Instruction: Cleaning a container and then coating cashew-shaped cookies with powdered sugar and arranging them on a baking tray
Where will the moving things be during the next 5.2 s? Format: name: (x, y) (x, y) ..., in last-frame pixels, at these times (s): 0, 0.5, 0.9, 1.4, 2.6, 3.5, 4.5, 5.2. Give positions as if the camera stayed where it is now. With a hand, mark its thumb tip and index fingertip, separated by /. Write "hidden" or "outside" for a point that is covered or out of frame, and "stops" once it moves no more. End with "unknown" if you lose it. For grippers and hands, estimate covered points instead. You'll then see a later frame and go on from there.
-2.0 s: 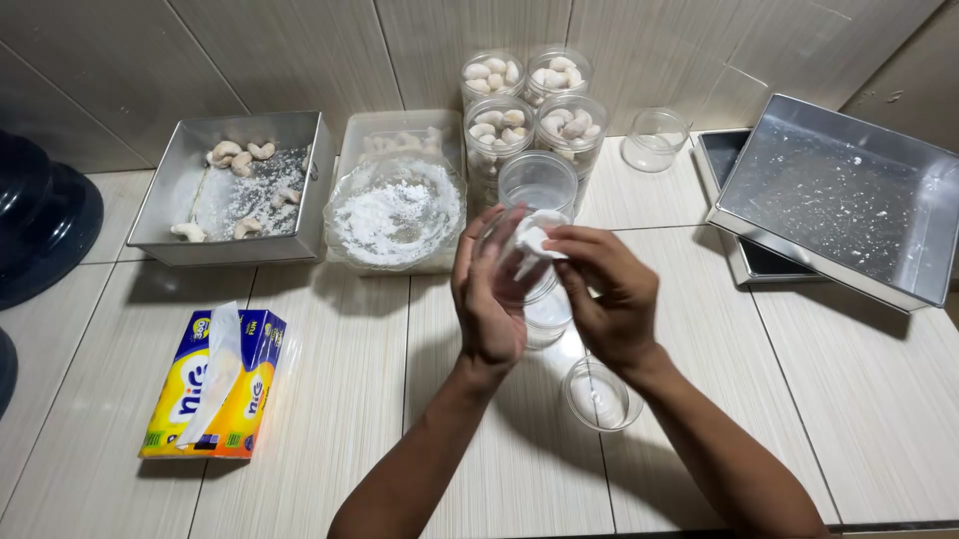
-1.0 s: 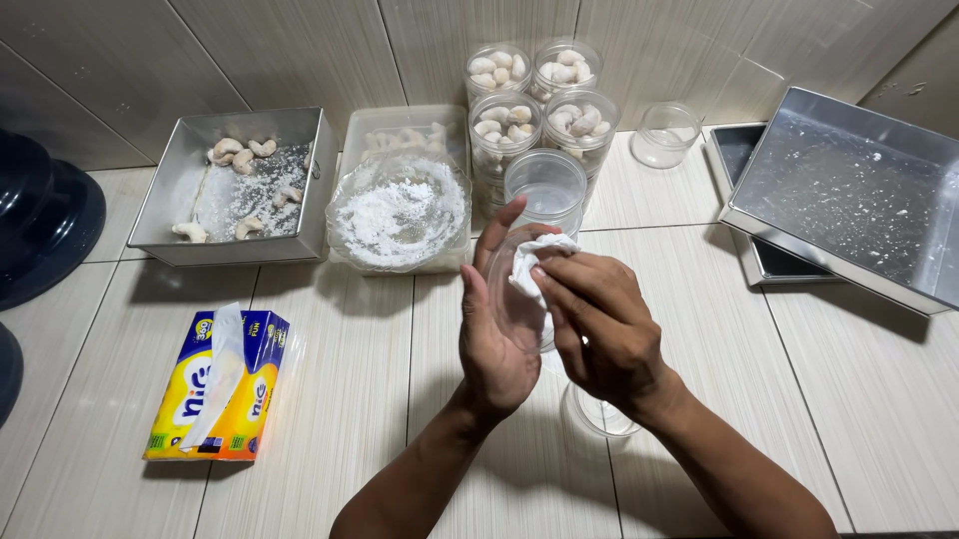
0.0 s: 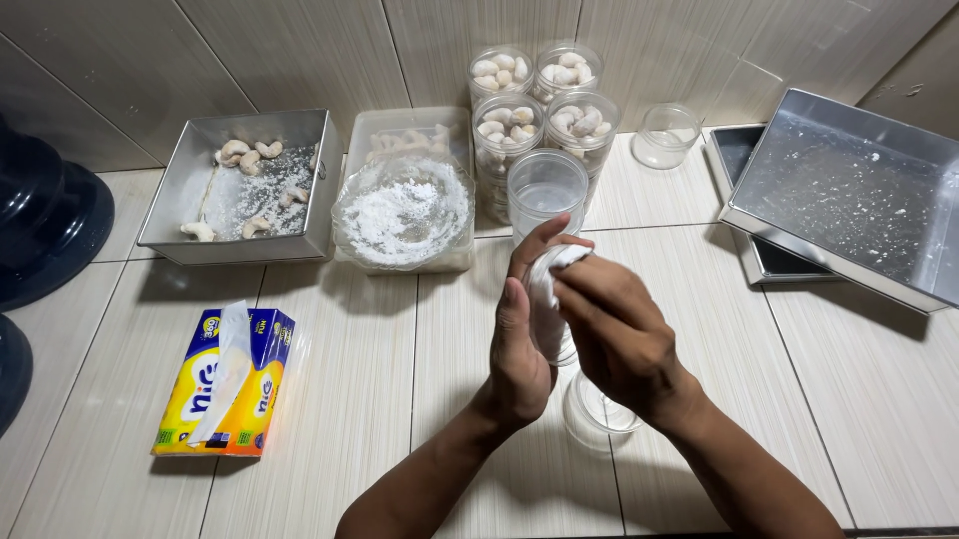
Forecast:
crumpled white tissue: (551, 271) (545, 320) (612, 277) (581, 292) (627, 279) (610, 376) (651, 372) (605, 393)
clear plastic lid: (545, 299) (529, 283) (571, 264) (560, 300) (626, 298) (623, 413) (577, 396) (595, 411)
clear plastic jar: (602, 410) (602, 410) (602, 410) (602, 410) (602, 410) (602, 421) (556, 407) (571, 423)
left hand: (503, 284)/(554, 219) (490, 260)/(505, 207) (518, 247)/(530, 220) (511, 260)/(527, 225) (587, 402)/(544, 313) (601, 456)/(576, 349) (547, 430)/(536, 337) (607, 477)/(548, 356)
right hand: (562, 297)/(548, 289) (555, 352)/(550, 341) (637, 261)/(615, 244) (567, 345)/(574, 309) (645, 352)/(616, 274) (619, 495)/(606, 385) (655, 385)/(656, 377) (586, 448)/(600, 385)

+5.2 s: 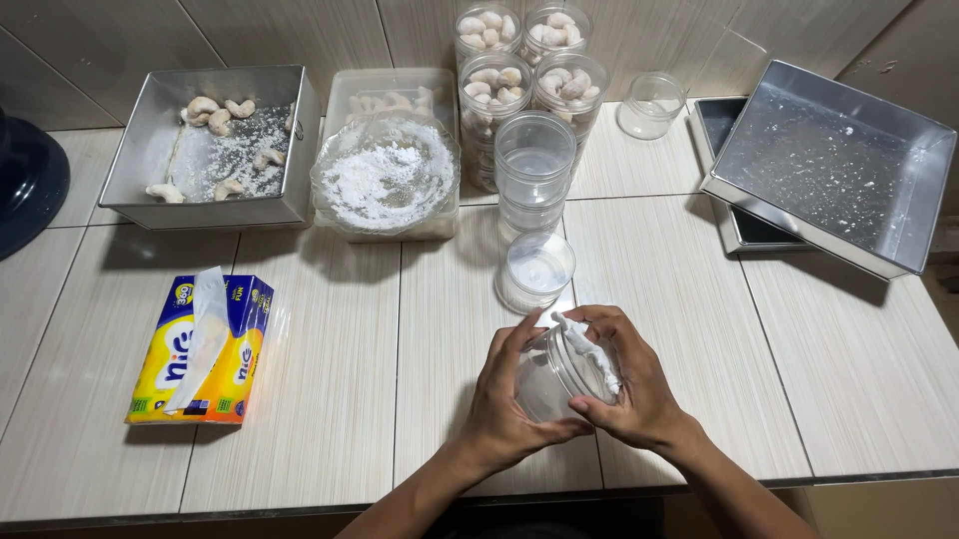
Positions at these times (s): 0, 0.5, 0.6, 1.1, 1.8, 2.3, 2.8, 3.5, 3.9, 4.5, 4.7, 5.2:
crumpled white tissue: (590, 349) (604, 307) (605, 296) (669, 121) (659, 78) (688, 106) (643, 337) (620, 353) (625, 376) (636, 322) (629, 314) (647, 309)
clear plastic lid: (580, 367) (555, 322) (545, 309) (533, 247) (540, 250) (547, 241) stops
clear plastic jar: (557, 377) (546, 342) (537, 330) (527, 267) (534, 268) (544, 257) stops
clear plastic jar: (650, 108) (650, 108) (650, 108) (650, 108) (635, 109) (655, 129) (665, 382) (608, 394) (585, 404) (554, 336) (555, 315) (543, 321)
clear plastic lid: (656, 93) (656, 93) (656, 93) (656, 93) (645, 92) (677, 120) (686, 371) (635, 385) (627, 399) (642, 345) (637, 334) (642, 335)
left hand: (592, 427)/(536, 314) (533, 349)/(520, 280) (515, 325)/(515, 276) (551, 288)/(502, 254) (562, 293)/(505, 250) (532, 297)/(497, 261) (662, 434)/(706, 412) (645, 454)/(584, 352) (565, 381)/(591, 371) (492, 299)/(577, 280) (503, 272)/(589, 260) (498, 281)/(580, 271)
right hand: (572, 400)/(586, 342) (602, 308)/(602, 294) (611, 294)/(609, 286) (666, 132)/(667, 123) (613, 97)/(670, 76) (652, 102)/(684, 105) (711, 357)/(650, 334) (650, 372)/(618, 346) (616, 431)/(620, 358) (614, 363)/(639, 316) (612, 368)/(634, 316) (660, 336)/(644, 315)

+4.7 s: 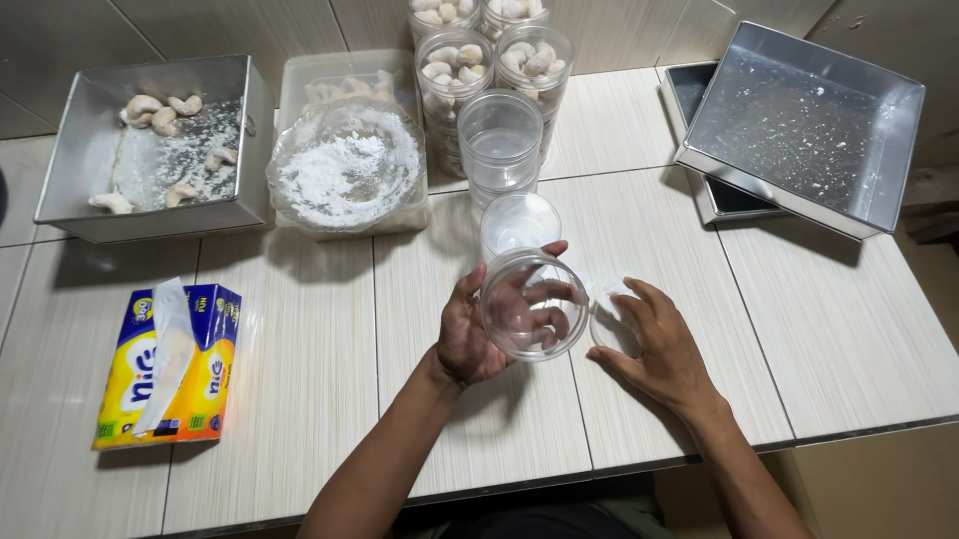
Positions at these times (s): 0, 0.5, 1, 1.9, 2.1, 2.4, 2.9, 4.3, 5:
crumpled white tissue: (608, 296) (626, 290) (678, 280) (618, 312) (561, 309) (544, 313) (552, 368) (501, 355) (512, 338)
clear plastic jar: (530, 305) (520, 313) (526, 329) (545, 317) (544, 318) (548, 322) (565, 342) (519, 372) (533, 348)
left hand: (475, 265)/(563, 246) (471, 275)/(555, 258) (477, 289)/(566, 275) (493, 298)/(560, 267) (516, 312)/(564, 269) (523, 327)/(554, 267) (584, 408)/(563, 316) (468, 331)/(509, 309) (480, 364)/(484, 265)
right hand: (594, 352)/(613, 298) (640, 316)/(623, 296) (682, 281)/(683, 265) (626, 334)/(647, 336) (556, 336)/(555, 322) (599, 352)/(553, 332) (558, 401)/(548, 396) (542, 383)/(506, 383) (545, 373)/(518, 369)

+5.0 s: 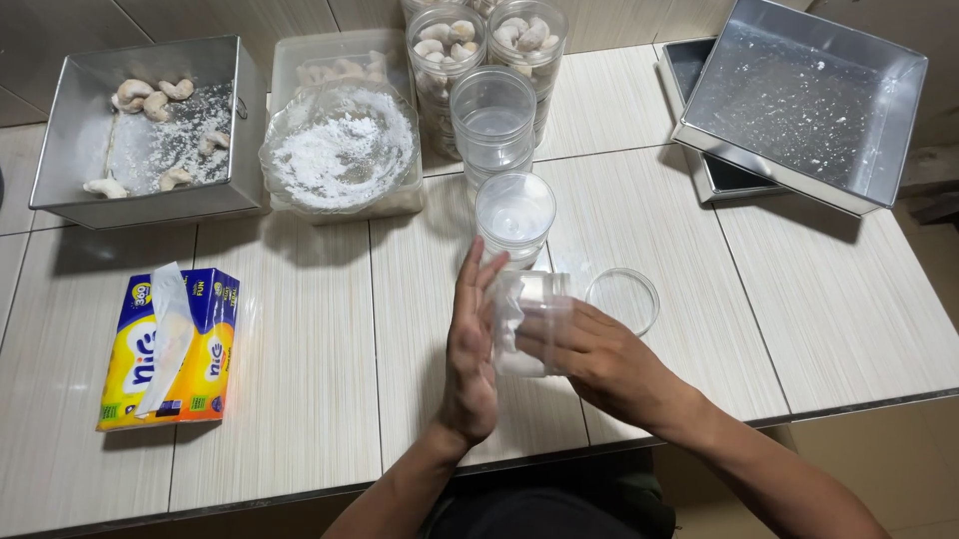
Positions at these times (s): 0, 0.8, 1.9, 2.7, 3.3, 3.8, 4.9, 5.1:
crumpled white tissue: (511, 317) (557, 366) (505, 315) (552, 385) (568, 327) (534, 387) (626, 282) (614, 286)
clear plastic jar: (530, 323) (539, 354) (515, 343) (535, 361) (497, 344) (500, 340) (504, 318) (506, 317)
left hand: (477, 338)/(481, 244) (538, 403)/(535, 341) (480, 313)/(507, 284) (543, 419)/(542, 356) (427, 329)/(464, 294) (452, 358)/(471, 306) (473, 317)/(485, 286) (476, 315)/(488, 285)
right hand: (544, 351)/(517, 348) (581, 387)/(555, 360) (555, 345)/(538, 341) (590, 394)/(528, 369) (591, 360)/(573, 315) (547, 371)/(522, 344) (647, 307)/(630, 285) (594, 320)/(611, 289)

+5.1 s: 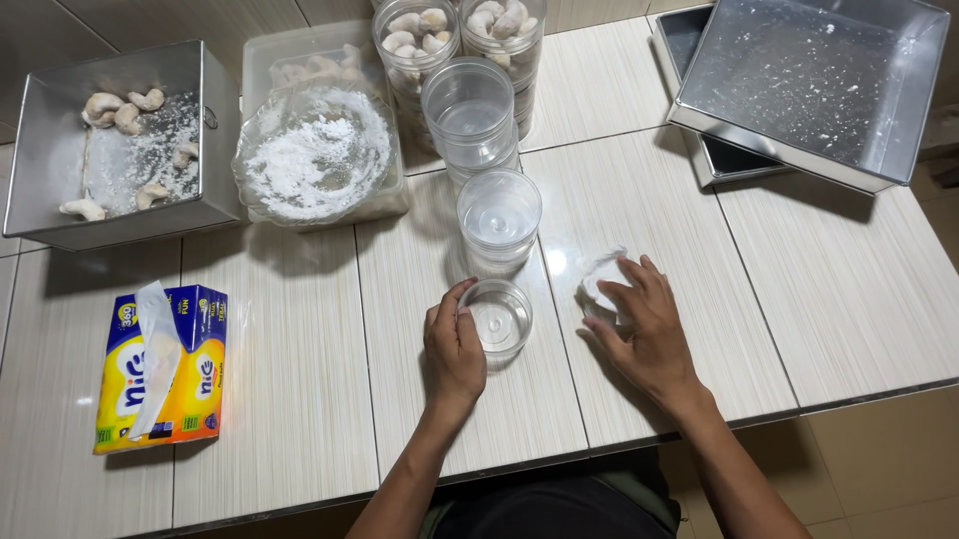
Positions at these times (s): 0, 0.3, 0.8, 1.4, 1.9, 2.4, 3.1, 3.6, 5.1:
crumpled white tissue: (605, 281) (607, 285) (577, 371) (561, 340) (549, 352) (495, 400) (479, 404) (482, 395) (598, 313)
clear plastic lid: (611, 298) (611, 300) (569, 369) (512, 358) (504, 391) (450, 392) (448, 388) (463, 387) (505, 354)
left hand: (461, 320)/(473, 288) (460, 316)/(457, 284) (578, 364)/(560, 299) (485, 342)/(495, 303) (492, 417)/(523, 323) (425, 399)/(454, 301) (407, 388)/(435, 288) (432, 381)/(459, 290) (489, 345)/(490, 329)
right hand: (586, 318)/(602, 285) (586, 323)/(604, 286) (619, 320)/(550, 333) (565, 362)/(567, 353) (557, 361)/(535, 341) (514, 427)/(493, 426) (505, 428)/(478, 426) (510, 423)/(480, 417) (613, 324)/(606, 309)

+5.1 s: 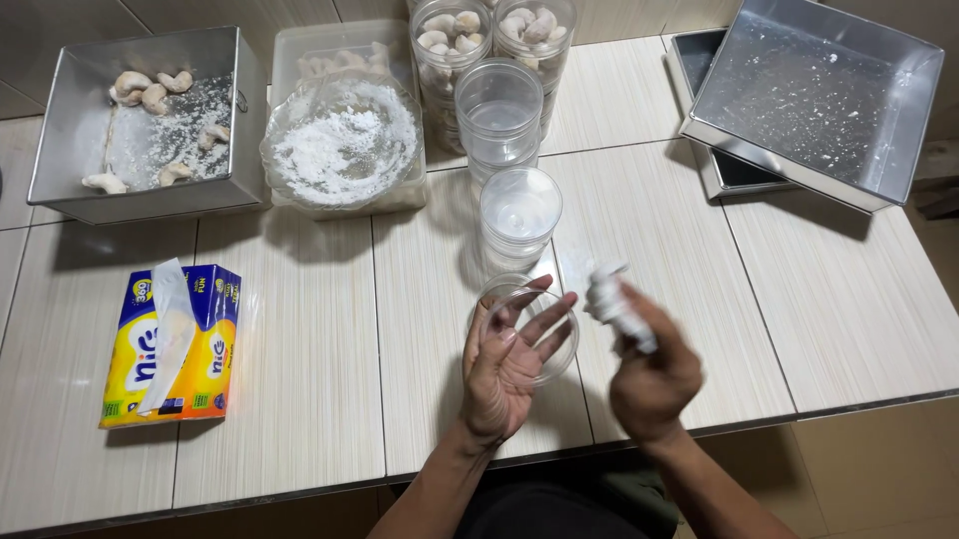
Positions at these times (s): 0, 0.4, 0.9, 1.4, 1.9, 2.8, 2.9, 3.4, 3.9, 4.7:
crumpled white tissue: (616, 307) (510, 354) (506, 366) (518, 356) (521, 360) (562, 309) (553, 311) (562, 335) (586, 373) (596, 316)
clear plastic jar: (509, 311) (509, 311) (509, 311) (509, 311) (509, 311) (505, 313) (505, 313) (508, 347) (519, 375) (525, 351)
clear plastic lid: (533, 335) (519, 342) (513, 344) (503, 342) (513, 355) (549, 308) (538, 310) (545, 336) (552, 365) (555, 343)
left hand: (513, 330)/(513, 316) (439, 317)/(518, 265) (443, 312)/(504, 254) (432, 311)/(493, 257) (450, 311)/(529, 274) (536, 364)/(475, 279) (536, 354)/(481, 283) (525, 391)/(505, 290) (495, 315)/(563, 347) (548, 402)/(530, 296)
right hand: (630, 318)/(625, 303) (536, 399)/(505, 371) (541, 411)/(503, 380) (542, 385)/(517, 367) (526, 407)/(510, 370) (538, 351)/(554, 314) (526, 352)/(539, 314) (544, 384)/(547, 341) (570, 421)/(574, 378) (599, 312)/(598, 325)

